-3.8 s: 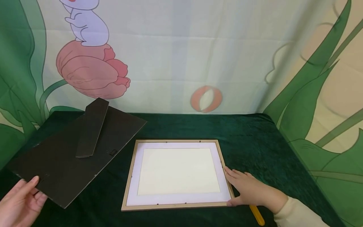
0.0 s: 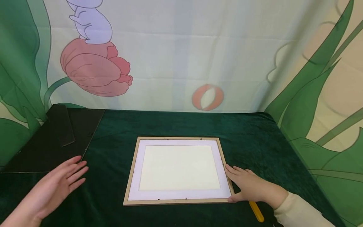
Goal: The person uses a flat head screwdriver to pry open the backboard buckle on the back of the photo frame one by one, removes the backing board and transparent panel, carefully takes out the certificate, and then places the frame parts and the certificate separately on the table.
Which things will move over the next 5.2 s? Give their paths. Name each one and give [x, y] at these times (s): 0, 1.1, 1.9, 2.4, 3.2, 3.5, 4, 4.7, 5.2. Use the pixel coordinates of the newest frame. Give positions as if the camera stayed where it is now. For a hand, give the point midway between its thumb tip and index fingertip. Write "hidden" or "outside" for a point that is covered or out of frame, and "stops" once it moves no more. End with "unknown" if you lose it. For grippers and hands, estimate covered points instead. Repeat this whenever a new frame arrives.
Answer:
white mat border: [179, 168] [180, 168] [177, 165] [164, 159] [140, 151] [124, 147] [108, 148] [98, 147] [106, 142]
left hand: [86, 155] [160, 189] [158, 186] [146, 183] [135, 179] [130, 174] [124, 164] [126, 157] [134, 152]
right hand: [221, 178] [221, 178] [221, 178] [221, 178] [221, 177] [221, 182] [220, 197] stops

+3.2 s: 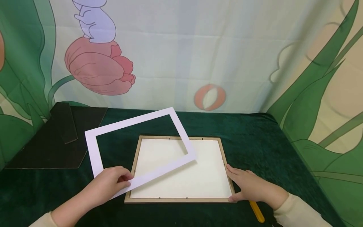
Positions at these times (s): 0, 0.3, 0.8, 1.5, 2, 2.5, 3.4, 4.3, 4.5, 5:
white mat border: [142, 149] [126, 145] [111, 146] [100, 145] [108, 140] [114, 139] hidden [117, 140] stops
left hand: [136, 177] [132, 172] [126, 162] [128, 156] [136, 151] [140, 148] unknown
right hand: [222, 177] [222, 182] [221, 196] [218, 195] [219, 194] [219, 194] [219, 195] [218, 194] [217, 188] [216, 181]

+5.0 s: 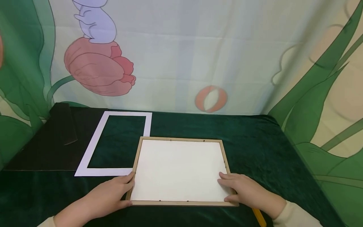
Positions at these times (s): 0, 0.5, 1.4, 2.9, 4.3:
red-bordered certificate: [181, 170] [181, 170] [180, 170] [179, 166] [181, 152]
right hand: [217, 184] [218, 184] [217, 184] [207, 176] [220, 159]

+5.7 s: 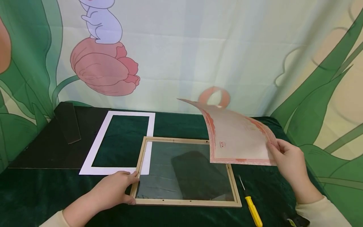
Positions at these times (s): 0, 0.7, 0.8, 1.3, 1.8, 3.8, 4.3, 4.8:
red-bordered certificate: [237, 136] [245, 132] [248, 135] [255, 141] [259, 143] hidden [267, 148] [267, 148]
left hand: [142, 185] [143, 185] [143, 186] [143, 185] [143, 185] [143, 185] [140, 177] [139, 182]
right hand: [260, 143] [267, 149] [269, 152] [275, 157] [280, 159] unknown

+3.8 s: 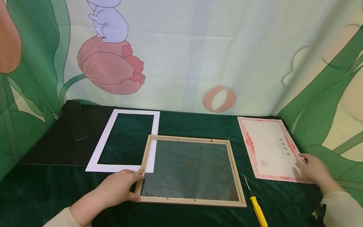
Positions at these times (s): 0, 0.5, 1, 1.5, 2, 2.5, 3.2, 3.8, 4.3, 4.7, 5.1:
transparent panel: [189, 169] [189, 169] [189, 169] [189, 167] [189, 165] [189, 164] [188, 166] [187, 164] [180, 164] [191, 165] [199, 168]
left hand: [147, 183] [145, 175] [144, 180] [145, 173] [148, 168] [147, 164] [150, 172] [148, 167] [140, 168] [144, 169] [151, 169]

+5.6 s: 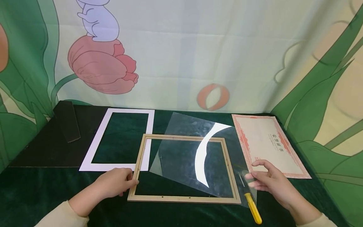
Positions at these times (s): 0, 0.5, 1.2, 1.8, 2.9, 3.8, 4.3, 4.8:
transparent panel: [203, 156] [210, 154] [215, 150] [225, 142] [229, 141] [224, 139] [214, 140] [213, 140]
wooden photo frame: [184, 167] [183, 166] [184, 162] [180, 153] [120, 145] [118, 143] [132, 147] [146, 145]
left hand: [139, 178] [140, 175] [142, 166] [132, 164] [84, 165] [81, 166] [91, 167] [103, 163]
right hand: [246, 164] [249, 163] [252, 161] [257, 159] [250, 158] [233, 155] [218, 162] [215, 164]

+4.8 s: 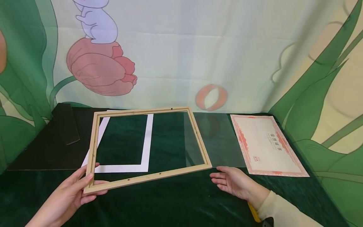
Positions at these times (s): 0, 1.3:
wooden photo frame: [146, 146] [160, 152]
left hand: [103, 164] [118, 166]
right hand: [214, 164] [234, 161]

